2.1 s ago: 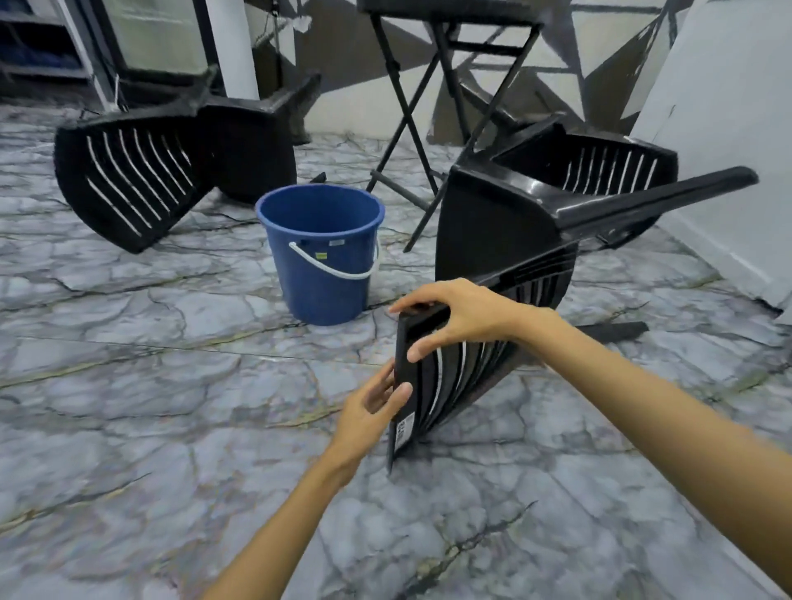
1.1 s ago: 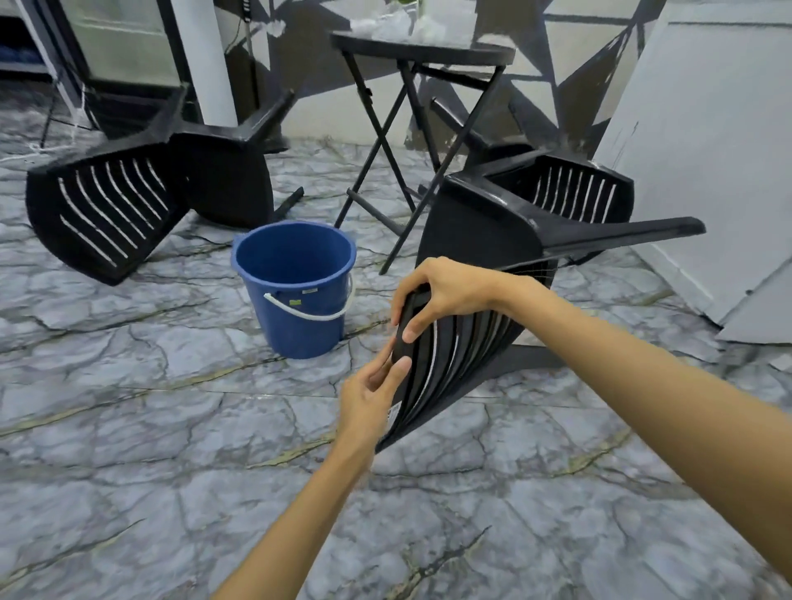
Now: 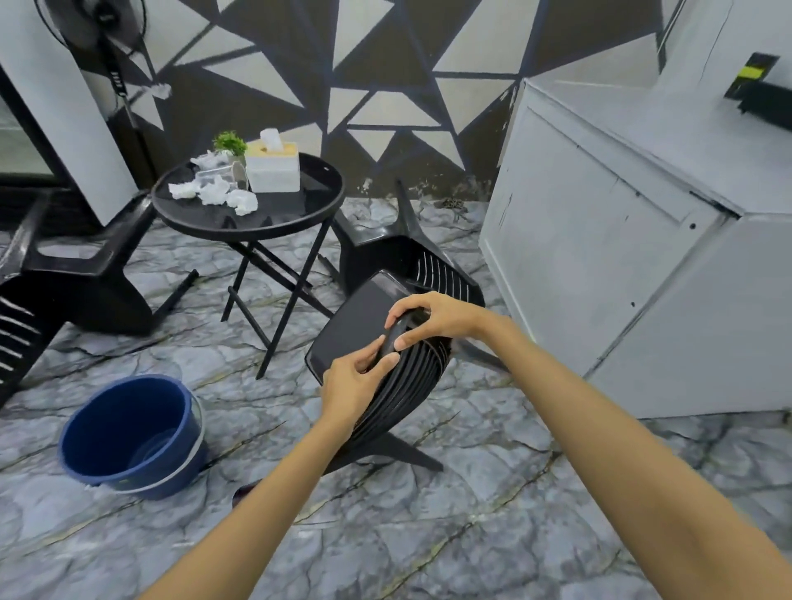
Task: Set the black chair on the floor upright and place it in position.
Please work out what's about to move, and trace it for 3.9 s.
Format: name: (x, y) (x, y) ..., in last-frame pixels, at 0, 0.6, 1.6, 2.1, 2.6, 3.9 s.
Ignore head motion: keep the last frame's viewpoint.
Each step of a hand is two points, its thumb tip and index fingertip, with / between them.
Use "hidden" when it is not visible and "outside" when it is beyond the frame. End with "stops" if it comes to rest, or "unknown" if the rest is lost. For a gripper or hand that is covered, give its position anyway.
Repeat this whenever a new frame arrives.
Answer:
black plastic chair: (384, 365) (497, 297) (539, 278) (546, 264) (515, 270) (443, 287)
left hand: (399, 352)/(383, 335) (491, 323)/(470, 309) (510, 283)/(432, 291) (477, 302)/(448, 301) (420, 309)/(403, 300) (370, 315)/(337, 309)
right hand: (387, 346)/(381, 330) (511, 260)/(500, 253) (570, 240)/(557, 222) (583, 230)/(563, 217) (558, 228)/(532, 222) (476, 253)/(456, 250)

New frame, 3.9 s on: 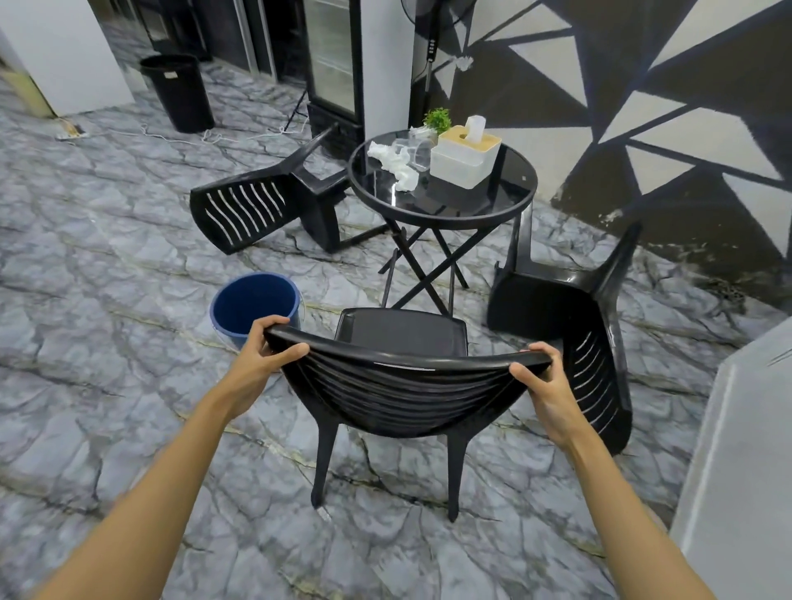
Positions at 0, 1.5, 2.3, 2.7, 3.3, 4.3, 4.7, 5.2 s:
black plastic chair: (398, 377) (431, 335) stops
black plastic chair: (563, 315) (563, 315) (574, 332) (577, 334) (584, 313) (663, 223) (688, 190) (722, 165)
left hand: (308, 346)/(295, 318) (700, 412)/(677, 393) (630, 458)/(614, 425) (633, 451)/(616, 422) (621, 418)/(611, 390) (740, 238)/(722, 208) (763, 190)/(738, 173) (783, 161)/(753, 164)
right hand: (512, 370)/(521, 346) (717, 432)/(716, 417) (629, 437)/(611, 412) (628, 433)/(619, 421) (627, 395)/(614, 383) (735, 202)/(718, 195) (757, 158)/(740, 156) (772, 126)/(753, 120)

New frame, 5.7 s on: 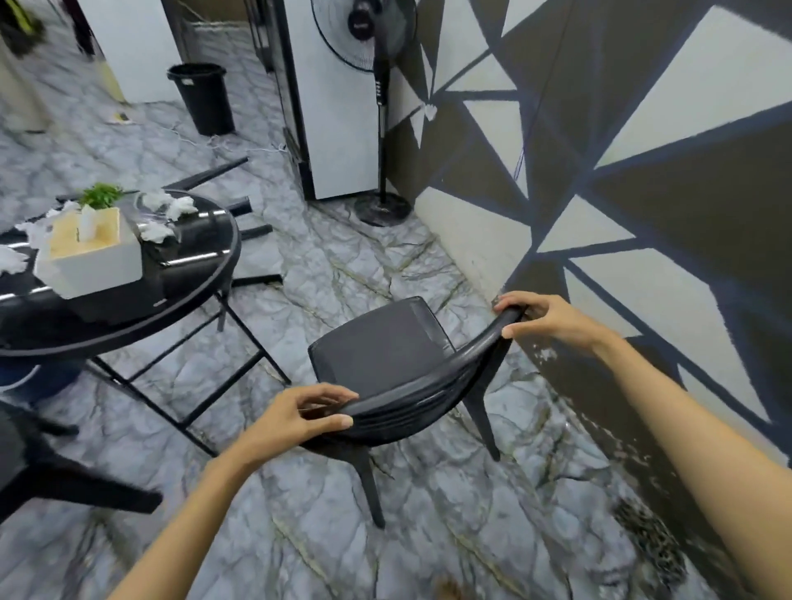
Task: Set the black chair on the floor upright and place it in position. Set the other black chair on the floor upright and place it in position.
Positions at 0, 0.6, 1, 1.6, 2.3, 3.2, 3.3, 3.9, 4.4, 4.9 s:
black plastic chair: (398, 377) (435, 376) (422, 365) (347, 330) stops
left hand: (352, 421)/(359, 399) (431, 376)/(423, 361) (396, 351)/(396, 340) (368, 354)/(357, 338) outside unknown
right hand: (498, 336)/(493, 312) (583, 329)/(556, 306) (553, 314)/(545, 302) (514, 302)/(503, 293) outside unknown

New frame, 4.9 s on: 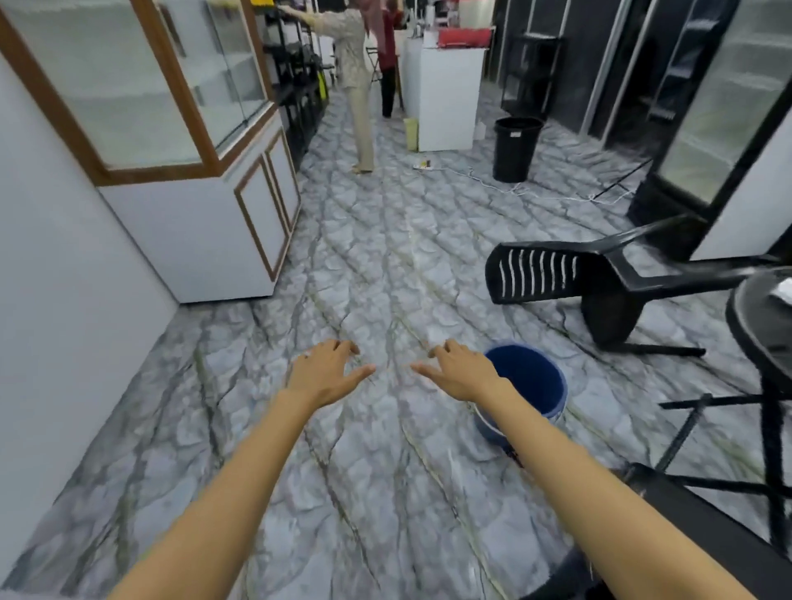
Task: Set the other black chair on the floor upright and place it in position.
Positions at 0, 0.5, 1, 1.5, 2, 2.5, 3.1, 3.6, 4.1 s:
black plastic chair: (600, 282) (600, 282) (600, 282) (600, 282) (600, 282) (600, 282) (600, 282) (585, 277) (588, 271)
left hand: (373, 363)/(355, 353) (416, 248)/(410, 245) (444, 194)/(442, 194) (469, 164)/(472, 166) (512, 155)/(517, 158) (525, 167)/(533, 172) (496, 230)/(506, 240) (493, 244)/(499, 250) (498, 235)/(503, 238)
right hand: (414, 363)/(433, 353) (440, 257)/(459, 263) (461, 198)/(476, 210) (478, 174)/(490, 189) (519, 165)/(528, 181) (524, 176)/(530, 196) (496, 231)/(500, 240) (491, 249)/(498, 254) (493, 236)/(501, 246)

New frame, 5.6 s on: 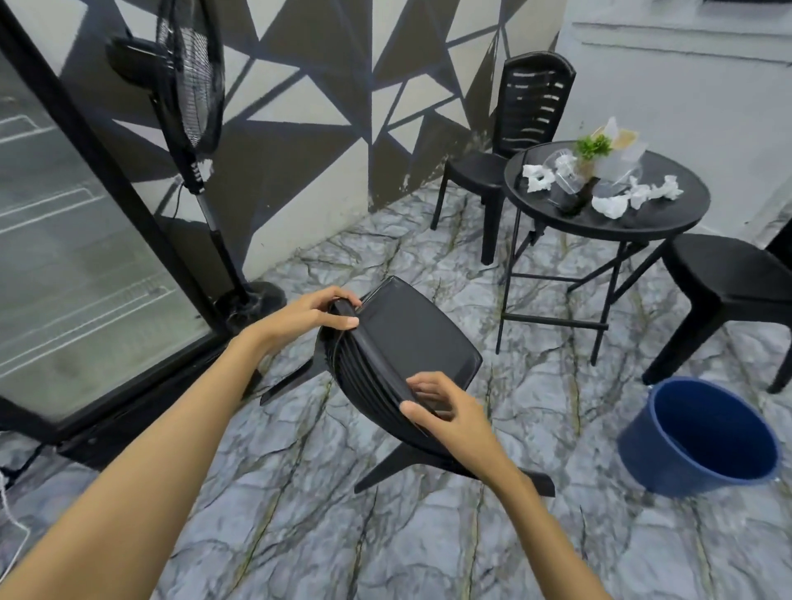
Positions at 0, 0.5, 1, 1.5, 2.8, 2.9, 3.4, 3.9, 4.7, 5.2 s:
black plastic chair: (390, 365) (344, 346) (310, 333) (309, 332) (381, 344) (380, 343) (379, 327) (401, 288) (481, 223) (486, 257)
left hand: (366, 324)/(365, 309) (260, 273)/(271, 264) (196, 258)/(221, 254) (197, 267)/(211, 259) (302, 262)/(323, 251) (305, 267)/(319, 256) (307, 234)/(316, 231) (350, 192)/(346, 192) (436, 134)/(438, 142) (446, 200)/(445, 191)
right hand: (402, 404)/(405, 390) (369, 381)/(388, 377) (334, 348)/(358, 345) (330, 310)/(349, 309) (415, 381)/(459, 374) (415, 371)/(462, 374) (444, 285)/(476, 291) (477, 226)/(500, 240) (562, 166)/(578, 180) (555, 238)/(572, 257)

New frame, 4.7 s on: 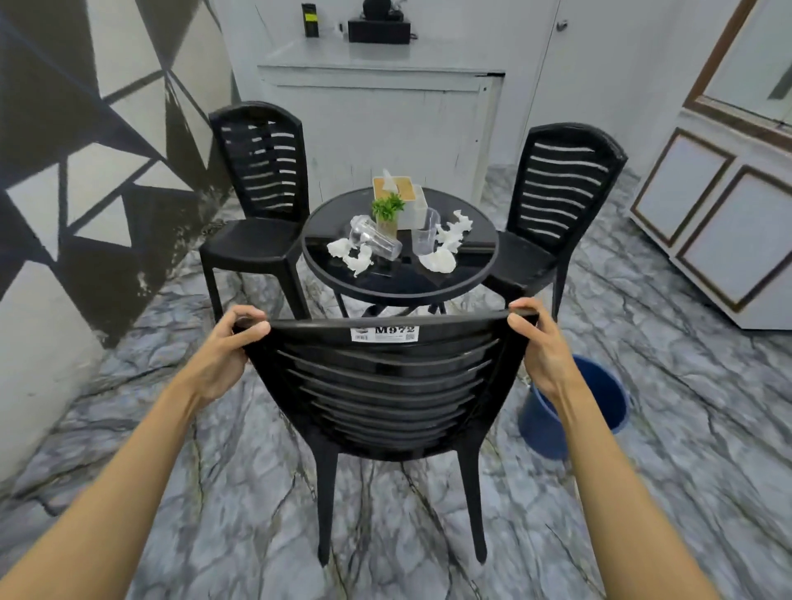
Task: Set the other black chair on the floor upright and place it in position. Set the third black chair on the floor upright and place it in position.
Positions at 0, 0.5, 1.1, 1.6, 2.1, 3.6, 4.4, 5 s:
black plastic chair: (394, 398) (419, 431) (422, 458) (418, 438) (413, 433) (401, 394) stops
left hand: (270, 325)/(261, 318) (319, 389)/(307, 375) (315, 425)/(308, 407) (309, 408)/(300, 391) (308, 405)/(301, 387) outside (789, 237)/(757, 238) (722, 190)/(700, 198)
right hand: (510, 316)/(509, 309) (535, 400)/(533, 390) (556, 441)/(541, 410) (534, 401)/(522, 379) (525, 402)/(518, 384) outside outside (726, 192)/(714, 200)

